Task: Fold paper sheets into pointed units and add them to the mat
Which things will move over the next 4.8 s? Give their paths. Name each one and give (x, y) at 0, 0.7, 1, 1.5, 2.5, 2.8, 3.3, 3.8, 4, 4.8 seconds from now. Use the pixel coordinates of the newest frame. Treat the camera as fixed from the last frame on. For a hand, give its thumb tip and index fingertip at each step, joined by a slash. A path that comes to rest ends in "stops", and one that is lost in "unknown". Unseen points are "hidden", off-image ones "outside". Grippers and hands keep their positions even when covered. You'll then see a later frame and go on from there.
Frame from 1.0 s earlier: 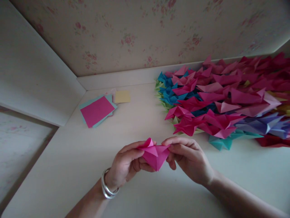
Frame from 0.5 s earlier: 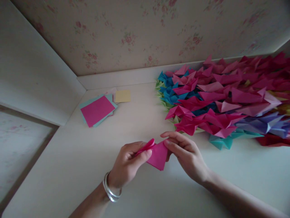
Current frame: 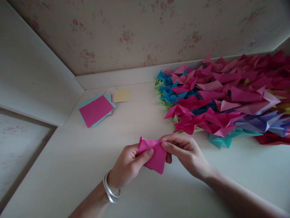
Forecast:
folded pink paper boat: (153, 154) (162, 159) (157, 152) (160, 155) (157, 146) (156, 145) (155, 148) (154, 145) (153, 146) (150, 148)
left hand: (155, 150)/(162, 149) (152, 162)/(156, 152) (154, 151)/(157, 141) (152, 156)/(158, 148) (148, 150)/(158, 143) (149, 150)/(154, 140) (151, 148)/(153, 151) (151, 147)/(153, 149) (150, 144)/(153, 155) (147, 144)/(147, 153)
right hand: (162, 143)/(158, 146) (171, 142)/(169, 145) (167, 139)/(162, 137) (167, 143)/(164, 145) (155, 148)/(155, 132) (157, 149)/(156, 127) (158, 153)/(153, 127) (155, 149)/(154, 129) (154, 149)/(154, 135) (152, 152)/(152, 156)

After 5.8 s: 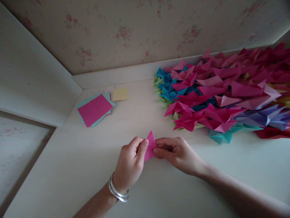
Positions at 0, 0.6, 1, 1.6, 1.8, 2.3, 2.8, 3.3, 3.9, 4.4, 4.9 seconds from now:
folded pink paper boat: (150, 146) (150, 144) (152, 149) (152, 153) (152, 152) (150, 149) (147, 149) (155, 145) (157, 146) (152, 148) (156, 144)
left hand: (148, 141)/(147, 151) (148, 141)/(148, 150) (147, 139)/(151, 150) (146, 141)/(146, 154) (145, 140)/(150, 152) (150, 152)/(154, 141) (145, 149)/(153, 135) (154, 150)/(150, 127) (156, 150)/(152, 128) (150, 142)/(147, 139) (153, 150)/(156, 139)
right hand: (153, 150)/(153, 155) (156, 144)/(151, 145) (156, 145)/(151, 145) (156, 147)/(149, 144) (156, 145)/(150, 143) (156, 144)/(153, 143) (153, 160)/(148, 137) (165, 144)/(154, 136) (166, 144)/(152, 136) (161, 150)/(148, 143) (162, 146)/(157, 139)

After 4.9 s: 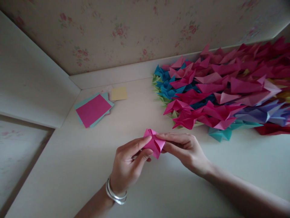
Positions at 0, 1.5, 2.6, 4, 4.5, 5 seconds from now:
folded pink paper boat: (154, 144) (153, 146) (156, 152) (152, 142) (157, 151) (155, 149)
left hand: (151, 150)/(155, 138) (142, 144)/(146, 143) (151, 146)/(153, 141) (151, 146)/(154, 141) (151, 148)/(159, 144) (149, 154)/(152, 140)
right hand: (161, 145)/(155, 138) (161, 144)/(162, 148) (155, 144)/(150, 149) (159, 143)/(155, 146) (163, 146)/(157, 142) (165, 157)/(158, 146)

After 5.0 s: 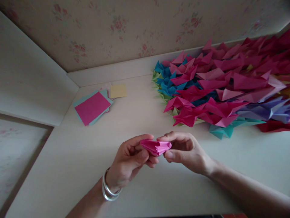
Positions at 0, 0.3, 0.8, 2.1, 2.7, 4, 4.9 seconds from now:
folded pink paper boat: (155, 147) (156, 144) (152, 142) (154, 141) (153, 142) (155, 136) (154, 144)
left hand: (149, 152)/(152, 138) (150, 146)/(154, 144) (152, 145)/(155, 140) (152, 142)/(158, 135) (153, 143)/(157, 137) (147, 141)/(148, 138) (144, 141)/(149, 144)
right hand: (166, 155)/(159, 143) (160, 149)/(157, 152) (160, 143)/(153, 148) (154, 142)/(158, 157) (153, 145)/(156, 158) (163, 134)/(159, 131) (159, 140)/(155, 142)

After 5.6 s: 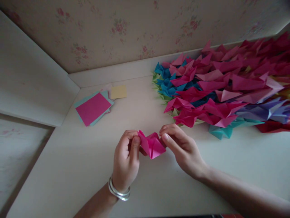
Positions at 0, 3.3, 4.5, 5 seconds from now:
right hand: (164, 135)/(162, 140) outside unknown

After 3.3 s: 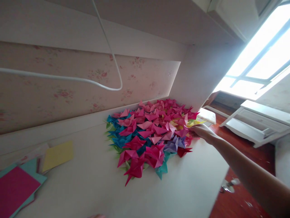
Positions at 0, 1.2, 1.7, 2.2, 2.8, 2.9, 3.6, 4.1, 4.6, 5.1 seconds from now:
pink paper sheet: (14, 191) (14, 191) outside outside (103, 208) (101, 205) (110, 211) outside outside outside

